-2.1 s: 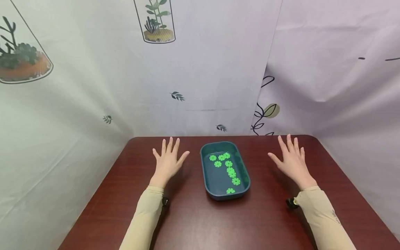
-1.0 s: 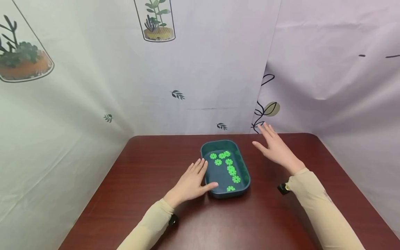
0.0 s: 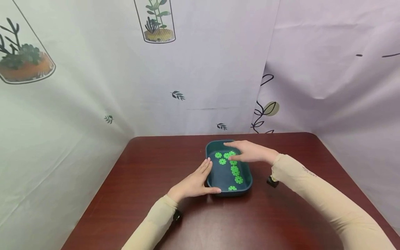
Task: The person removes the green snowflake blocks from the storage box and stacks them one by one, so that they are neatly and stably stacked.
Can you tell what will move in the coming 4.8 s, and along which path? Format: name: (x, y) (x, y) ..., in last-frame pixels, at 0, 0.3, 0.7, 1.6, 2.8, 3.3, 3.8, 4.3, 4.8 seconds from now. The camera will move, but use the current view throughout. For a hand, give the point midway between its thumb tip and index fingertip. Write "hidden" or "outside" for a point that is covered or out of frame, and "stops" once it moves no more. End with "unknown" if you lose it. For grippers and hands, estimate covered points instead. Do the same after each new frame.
green snowflake block: (233, 188) (233, 188) (233, 188) (230, 189) (229, 187) (226, 180) (224, 162) (239, 139) (257, 140)
right hand: (223, 154) (221, 164) (224, 179) (228, 191) (228, 190) (224, 180) (223, 160) (239, 138) (258, 137)

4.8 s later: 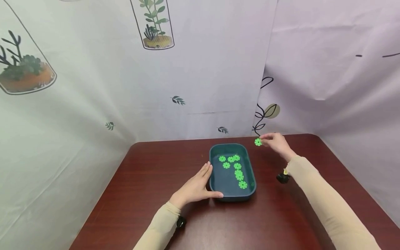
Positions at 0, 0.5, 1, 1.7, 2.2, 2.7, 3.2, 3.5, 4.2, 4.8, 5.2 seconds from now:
green snowflake block: (258, 142) (261, 150) (264, 155) stops
right hand: (259, 140) (263, 150) (266, 154) (267, 155) (268, 152) (259, 139) (243, 142) (235, 148) (231, 169) (234, 185) (236, 189)

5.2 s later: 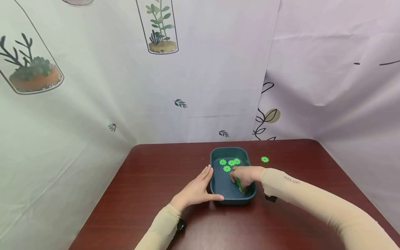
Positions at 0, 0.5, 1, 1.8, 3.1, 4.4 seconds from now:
green snowflake block: (241, 187) (239, 185) (234, 181) (235, 165) (258, 136) (264, 156)
right hand: (236, 192) (234, 189) (229, 183) (233, 166) (258, 134) (266, 154)

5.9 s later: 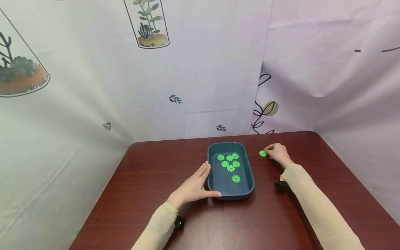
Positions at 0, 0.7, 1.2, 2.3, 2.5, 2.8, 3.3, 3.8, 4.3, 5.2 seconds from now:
right hand: (264, 152) (263, 144) (251, 138) (225, 157) (224, 163) (227, 171) (229, 180) (232, 181) (230, 184) (229, 186)

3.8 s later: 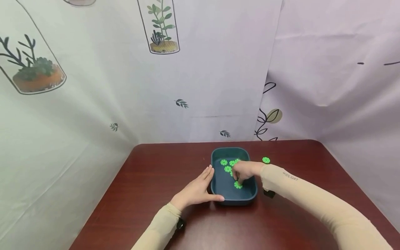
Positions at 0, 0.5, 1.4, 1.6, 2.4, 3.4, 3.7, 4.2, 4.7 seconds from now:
green snowflake block: (238, 185) (237, 187) (235, 189) (235, 187) (233, 167) (256, 143) (265, 147) (267, 155) (266, 158)
right hand: (235, 185) (233, 188) (232, 190) (232, 188) (230, 166) (257, 143) (267, 148) (269, 155) (269, 158)

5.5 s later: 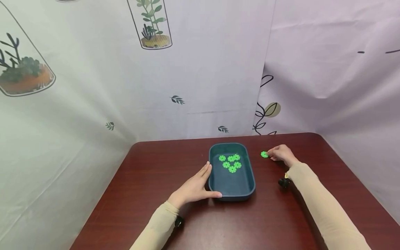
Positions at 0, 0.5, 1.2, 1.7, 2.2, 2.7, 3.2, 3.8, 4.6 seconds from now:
right hand: (267, 155) (267, 155) (264, 143) (246, 136) (230, 142) (226, 150) (227, 154) (228, 160) (230, 165)

